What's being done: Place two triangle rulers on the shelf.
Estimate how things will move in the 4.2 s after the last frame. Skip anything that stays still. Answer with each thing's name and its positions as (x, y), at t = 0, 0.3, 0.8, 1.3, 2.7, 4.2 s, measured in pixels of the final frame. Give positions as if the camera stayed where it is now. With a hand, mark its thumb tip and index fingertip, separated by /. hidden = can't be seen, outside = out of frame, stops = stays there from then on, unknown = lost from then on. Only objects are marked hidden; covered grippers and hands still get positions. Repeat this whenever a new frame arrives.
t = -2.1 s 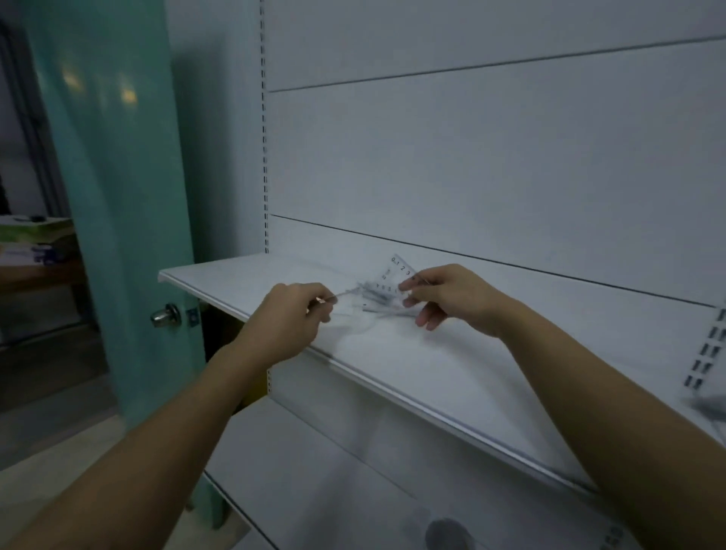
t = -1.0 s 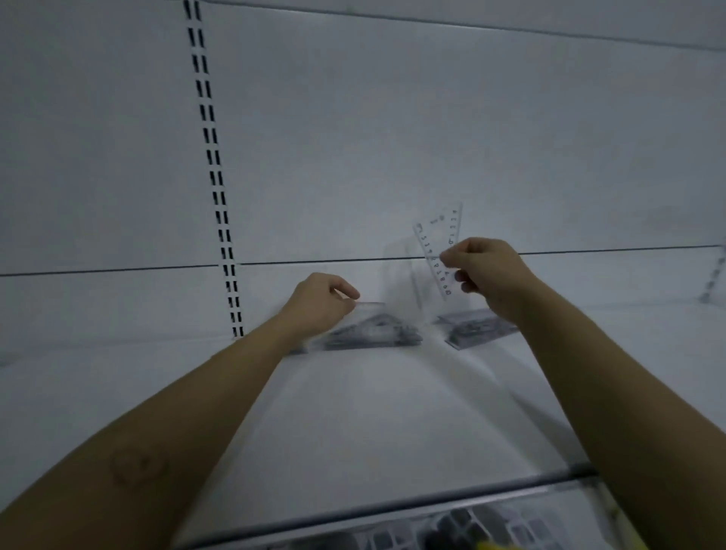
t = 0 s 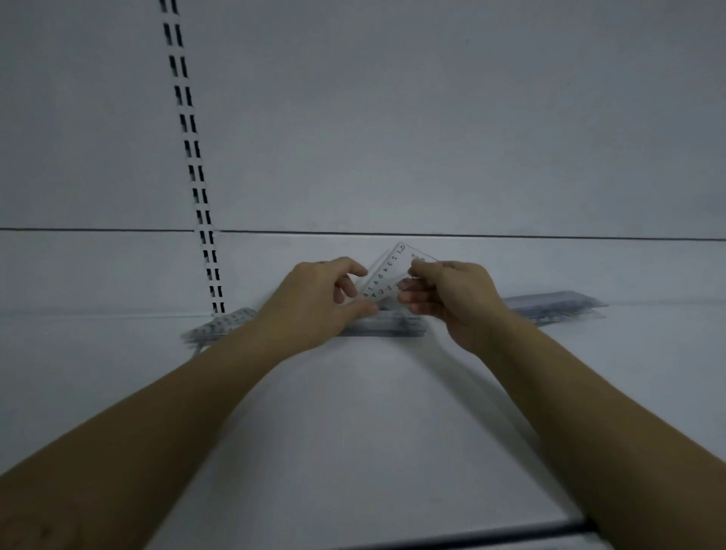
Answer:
clear triangle ruler with black numbers: (396, 270) (388, 282) (381, 293) (377, 310) hidden hidden
left hand: (377, 303)/(367, 269) (362, 298)/(355, 287) (360, 328)/(343, 289) (358, 322)/(341, 303) outside outside
right hand: (413, 265)/(407, 277) (407, 274)/(422, 292) (401, 273)/(403, 283) (394, 275)/(421, 289) outside outside

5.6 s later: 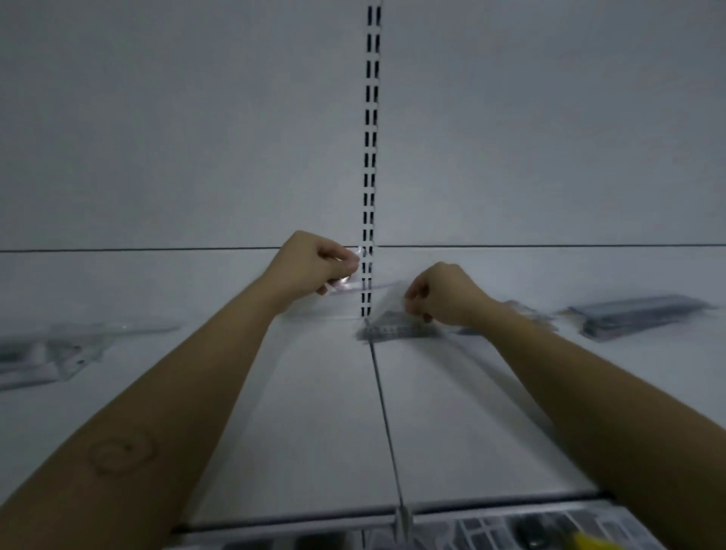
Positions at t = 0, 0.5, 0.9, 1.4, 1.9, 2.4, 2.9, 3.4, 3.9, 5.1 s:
small clear triangle ruler: (349, 276) (388, 314) (390, 317) (392, 321) hidden hidden hidden hidden hidden hidden
small clear triangle ruler with black numbers: hidden hidden hidden hidden hidden hidden hidden outside outside (178, 306)
clear triangle ruler with a dot: hidden hidden hidden hidden hidden hidden hidden hidden (8, 370) (258, 289)
left hand: (356, 266)/(355, 265) (384, 294)/(378, 294) (405, 336)/(379, 312) (390, 329)/(382, 313) (244, 317)/(231, 284) outside outside outside outside (160, 314)/(162, 310)
right hand: (407, 306)/(408, 305) (436, 288)/(434, 285) (401, 338)/(402, 308) (402, 336)/(400, 311) (266, 318)/(261, 265) outside/(19, 362) (5, 381)/(13, 375) outside/(8, 350) (24, 384)/(38, 358) (287, 255)/(286, 259)

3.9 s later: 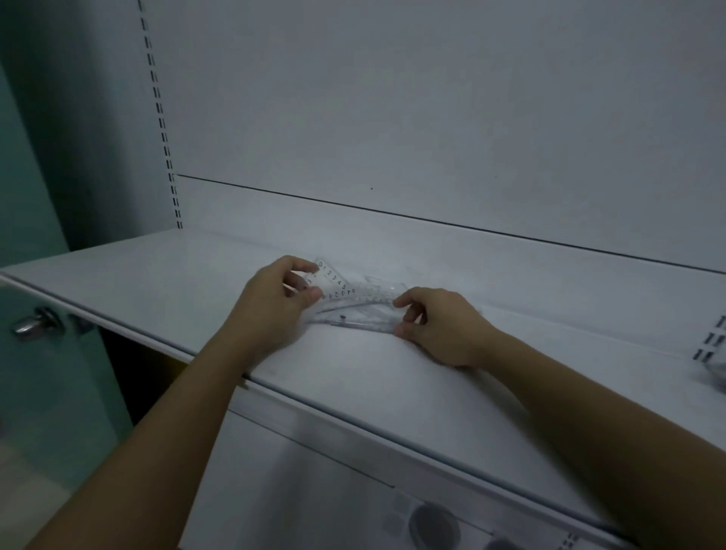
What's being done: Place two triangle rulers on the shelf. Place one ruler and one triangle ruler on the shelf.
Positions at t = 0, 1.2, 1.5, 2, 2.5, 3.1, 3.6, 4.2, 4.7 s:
small clear triangle ruler with black numbers: (327, 282) (562, 297) outside outside outside hidden hidden hidden hidden
clear triangle ruler with a dot: (383, 308) (654, 302) outside outside outside outside outside hidden hidden
left hand: (318, 287)/(320, 272) (541, 300)/(541, 296) outside/(722, 329) outside outside outside outside outside/(687, 302) (395, 322)/(370, 292)
right hand: (391, 323)/(392, 303) (713, 273)/(706, 278) outside outside outside outside outside outside (456, 331)/(449, 292)

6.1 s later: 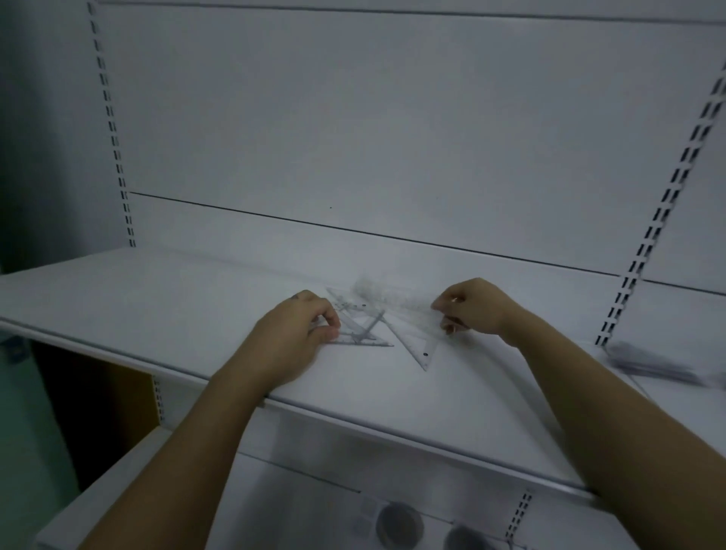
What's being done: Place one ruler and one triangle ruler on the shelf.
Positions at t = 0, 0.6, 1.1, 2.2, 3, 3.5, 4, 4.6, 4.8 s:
clear straight ruler: (397, 297) (441, 259) (658, 290) outside outside hidden hidden hidden hidden
small clear triangle ruler: (346, 324) (376, 328) (597, 306) hidden hidden hidden hidden hidden hidden
left hand: (336, 328)/(338, 329) (362, 323)/(364, 323) (594, 320)/(599, 277) outside outside outside (448, 345)/(423, 311) (369, 332)/(338, 306) (357, 328)/(340, 307)
right hand: (438, 305)/(438, 316) (496, 274)/(481, 275) outside/(712, 303) outside outside outside (515, 358)/(489, 306) (404, 352)/(410, 321) (408, 338)/(417, 319)

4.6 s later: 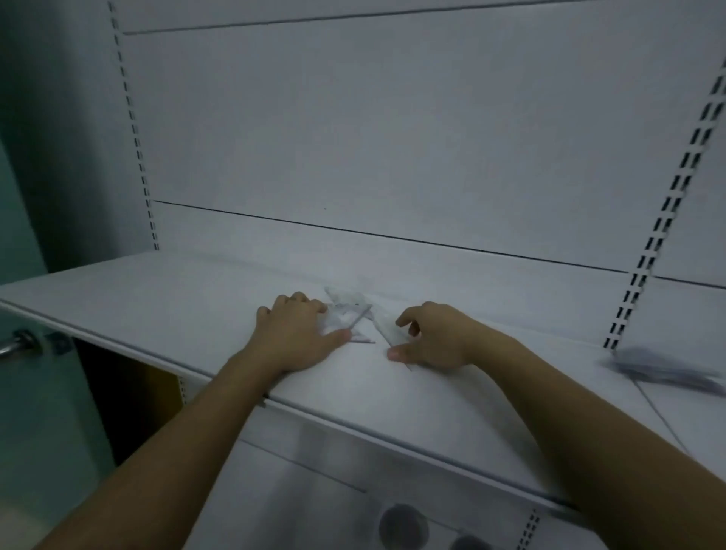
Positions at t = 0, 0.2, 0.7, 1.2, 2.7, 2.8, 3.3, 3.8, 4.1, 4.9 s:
clear straight ruler: hidden (388, 308) (394, 308) (403, 295) outside outside outside hidden hidden hidden
small clear triangle ruler: (346, 316) (349, 320) (354, 326) (347, 311) (725, 377) hidden hidden hidden hidden hidden
left hand: (351, 329)/(327, 304) (341, 326)/(329, 305) (327, 324)/(330, 316) (322, 311)/(323, 311) outside/(705, 338) outside outside outside (721, 344)/(686, 294) (336, 322)/(314, 301)
right hand: (383, 349)/(397, 319) (389, 336)/(404, 318) (418, 340)/(423, 324) (446, 321)/(440, 319) outside outside outside outside outside (392, 346)/(390, 322)

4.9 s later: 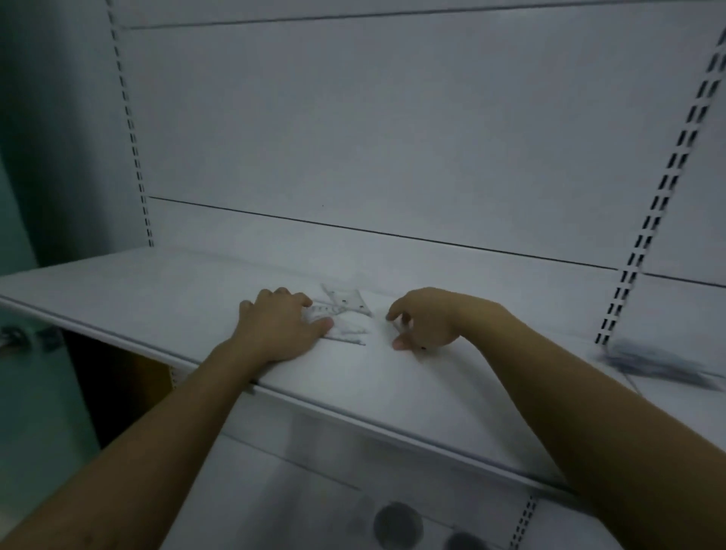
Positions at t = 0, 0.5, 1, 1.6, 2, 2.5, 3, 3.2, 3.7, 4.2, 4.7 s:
small clear triangle ruler: (338, 325) (335, 323) (335, 327) (329, 334) (341, 343) (437, 331) (627, 330) (658, 317) (675, 341) (697, 362) hidden
small clear triangle ruler with a dot: (406, 333) (404, 328) (400, 339) (393, 348) (406, 398) (509, 346) (684, 360) (682, 354) hidden hidden hidden
left hand: (333, 317)/(312, 297) (327, 317)/(319, 293) (330, 319)/(321, 296) (340, 320)/(336, 305) (356, 308)/(356, 301) (412, 311)/(424, 286) (612, 305)/(612, 304) (634, 297)/(634, 295) (664, 339)/(652, 334) (717, 387)/(654, 338) (683, 356)/(623, 301)
right hand: (389, 341)/(387, 318) (400, 334)/(400, 314) (394, 344)/(408, 330) (393, 356)/(399, 341) (400, 472)/(396, 379) (544, 351)/(523, 345) outside/(709, 364) (701, 359)/(682, 351) outside outside/(722, 341) (705, 372)/(679, 283)

